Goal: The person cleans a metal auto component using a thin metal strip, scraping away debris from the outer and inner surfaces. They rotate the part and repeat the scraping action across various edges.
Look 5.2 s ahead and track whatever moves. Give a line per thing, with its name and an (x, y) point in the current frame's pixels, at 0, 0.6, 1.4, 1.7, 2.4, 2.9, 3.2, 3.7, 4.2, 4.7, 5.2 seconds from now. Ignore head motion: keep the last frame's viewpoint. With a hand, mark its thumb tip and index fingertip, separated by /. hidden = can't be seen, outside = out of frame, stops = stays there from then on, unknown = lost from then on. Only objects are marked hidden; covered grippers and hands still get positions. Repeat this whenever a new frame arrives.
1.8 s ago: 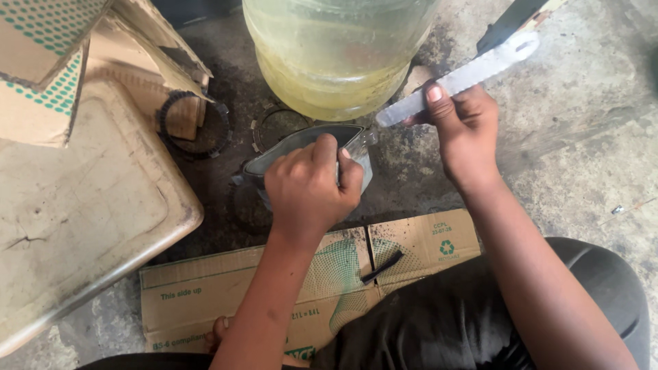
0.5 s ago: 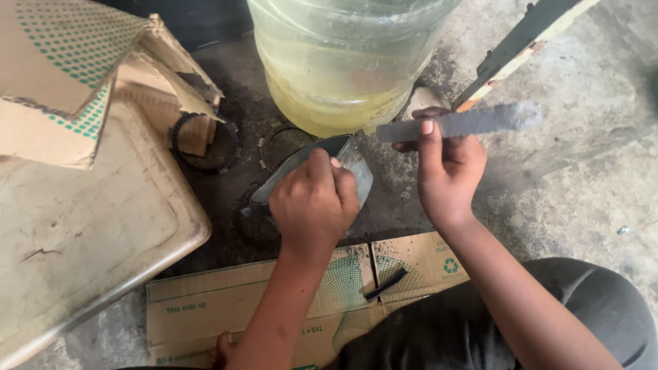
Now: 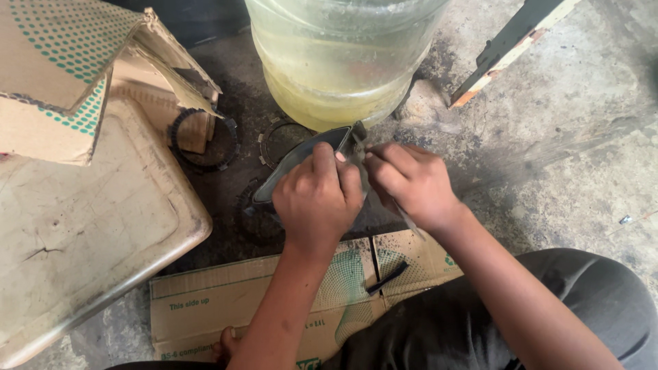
thin serrated metal strip: (393, 200) (459, 112) (475, 89) (464, 95) (433, 112) (481, 89) (471, 95) (442, 127) (447, 123) (457, 121) (430, 124)
left hand: (337, 155)/(332, 169) (344, 166)/(340, 177) (339, 166)/(333, 175) (341, 167)/(335, 175) (342, 170)/(338, 178) (340, 167)/(336, 175) (340, 167)/(336, 175) (351, 166)/(343, 175) (342, 161)/(336, 174) (326, 158)/(324, 165) (335, 161)/(329, 169)
right hand: (375, 174)/(372, 161) (435, 111)/(439, 104) (444, 94)/(450, 91) (436, 95)/(433, 101) (420, 109)/(416, 109) (437, 94)/(434, 99) (448, 95)/(441, 95) (407, 130)/(404, 129) (414, 124)/(414, 124) (423, 125)/(421, 126) (399, 129)/(400, 129)

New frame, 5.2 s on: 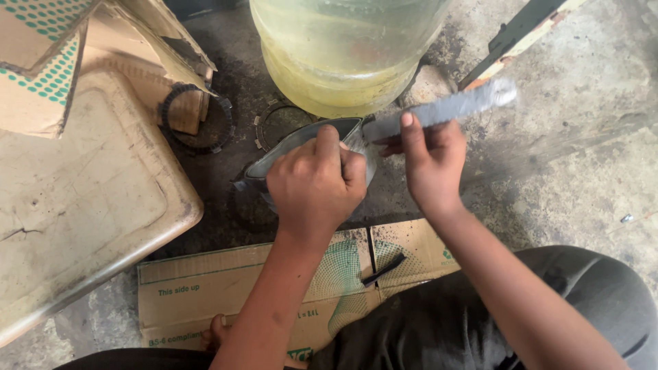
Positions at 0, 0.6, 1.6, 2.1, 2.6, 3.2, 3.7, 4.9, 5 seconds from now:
gray metal engine cover: (311, 161) (312, 158) (343, 204) (353, 193) (353, 186) (354, 176) (342, 167) (366, 159) (366, 159)
thin serrated metal strip: (440, 111) (449, 108) (411, 117) (495, 78) (464, 96) (474, 107) (419, 109) (438, 110) (434, 107)
left hand: (340, 146)/(333, 155) (356, 150)/(347, 161) (288, 155)/(298, 160) (295, 137)/(308, 128) (287, 142)/(297, 140) (300, 160)/(309, 160) (280, 147)/(290, 147) (332, 139)/(328, 119) (391, 152)/(344, 120)
right hand: (408, 115)/(408, 115) (410, 114)/(410, 120) (401, 121)/(390, 124) (481, 82)/(466, 99) (452, 101)/(437, 118) (462, 106)/(450, 120) (417, 103)/(416, 124) (434, 107)/(424, 116) (431, 106)/(421, 114)

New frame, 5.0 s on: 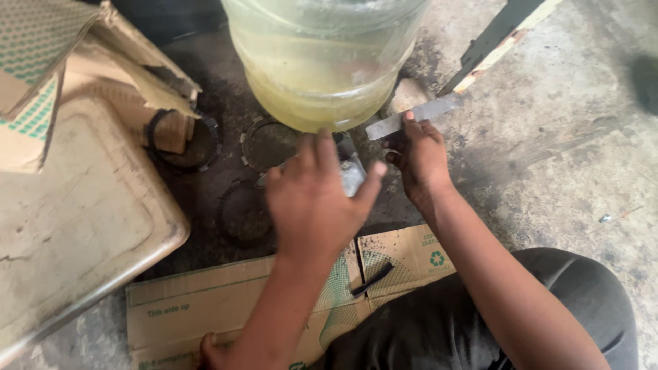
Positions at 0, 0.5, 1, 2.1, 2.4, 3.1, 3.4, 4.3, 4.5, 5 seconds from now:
gray metal engine cover: (341, 173) (359, 178) (342, 175) (336, 171) (338, 173) (344, 170) (352, 171) (345, 171) (350, 171) (340, 170)
thin serrated metal strip: (413, 116) (450, 99) (444, 109) (444, 111) (426, 126) (444, 112) (497, 99) (447, 120) (460, 114) (445, 139)
left hand: (368, 164)/(321, 136) (318, 175)/(312, 182) (321, 175)/(305, 180) (357, 178)/(328, 171) (360, 176)/(331, 164) (368, 175)/(334, 163) stops
right hand: (410, 116)/(402, 123) (443, 99)/(433, 105) (428, 109)/(419, 115) (419, 117)/(414, 129) (400, 138)/(388, 151) (415, 121)/(407, 137) (439, 118)/(425, 134) (423, 128)/(420, 142) (437, 113)/(432, 127) (423, 146)/(417, 149)

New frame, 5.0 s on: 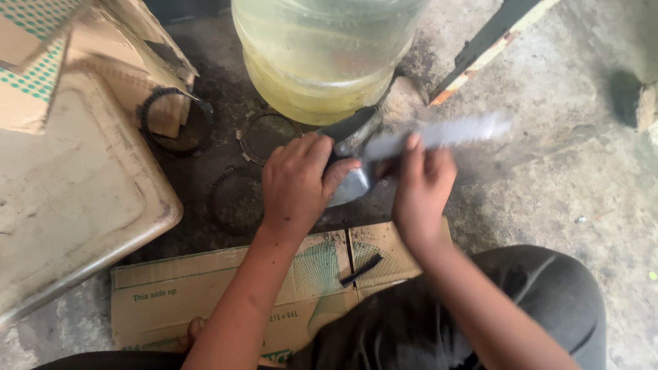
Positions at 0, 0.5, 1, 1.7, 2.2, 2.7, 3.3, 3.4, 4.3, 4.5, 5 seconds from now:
gray metal engine cover: (341, 157) (344, 158) (343, 157) (344, 156) (350, 157) (349, 157) (348, 153) (356, 155) (347, 158) (352, 159) (345, 157)
thin serrated metal strip: (437, 136) (433, 124) (425, 136) (429, 130) (447, 118) (437, 127) (423, 121) (432, 115) (432, 146) (446, 122) (431, 146)
right hand: (417, 142)/(410, 145) (408, 137)/(404, 143) (401, 140)/(394, 153) (411, 132)/(409, 145) (423, 115)/(420, 131) (416, 124)/(412, 136) (412, 118)/(408, 130) (415, 111)/(412, 119) (409, 147)/(405, 162) (420, 119)/(414, 138) (403, 148)/(393, 173)

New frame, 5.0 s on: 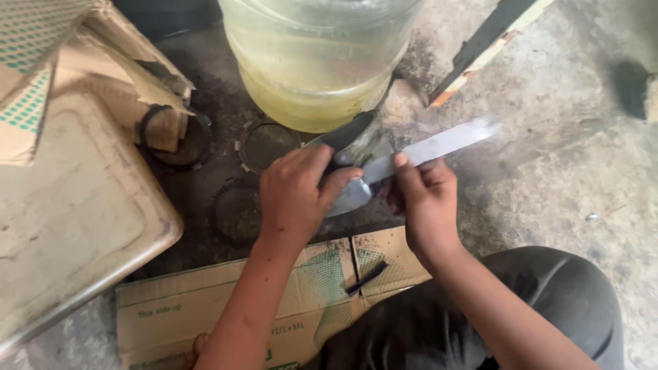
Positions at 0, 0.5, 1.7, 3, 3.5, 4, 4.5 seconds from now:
gray metal engine cover: (340, 164) (339, 165) (343, 166) (338, 186) stops
thin serrated metal strip: (430, 149) (448, 131) (428, 140) (423, 133) (425, 148) (425, 151) (435, 150)
left hand: (365, 171)/(324, 169) (364, 172)/(323, 168) (365, 173)/(325, 170) (356, 156)/(342, 168) (353, 158)/(339, 165) (339, 164)/(343, 161) (336, 159)/(341, 160)
right hand: (401, 152)/(392, 178) (418, 139)/(415, 154) (410, 144)/(404, 169) (400, 138)/(395, 157) (399, 148)/(394, 164) (399, 154)/(396, 173) (408, 154)/(404, 166)

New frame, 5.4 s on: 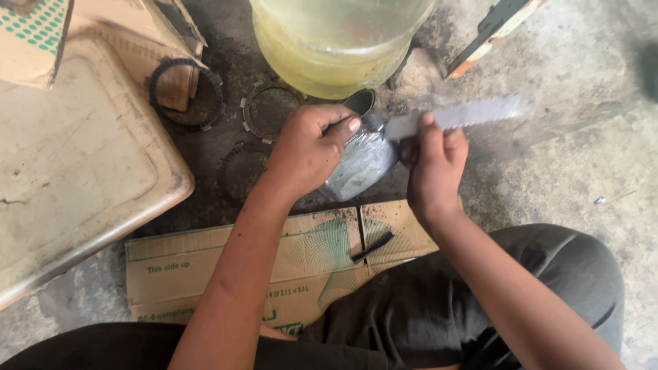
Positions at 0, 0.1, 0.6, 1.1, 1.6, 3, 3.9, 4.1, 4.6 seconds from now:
thin serrated metal strip: (459, 116) (455, 119) (504, 79) (508, 72) (512, 59) (492, 71) (502, 48) (468, 73) (498, 44)
right hand: (427, 120)/(421, 137) (427, 118)/(421, 134) (466, 84)/(457, 84) (447, 99)/(457, 81) (444, 98)/(450, 77) (428, 102)/(426, 93) (450, 84)/(442, 83) (417, 101)/(416, 97) (444, 77)/(443, 87)

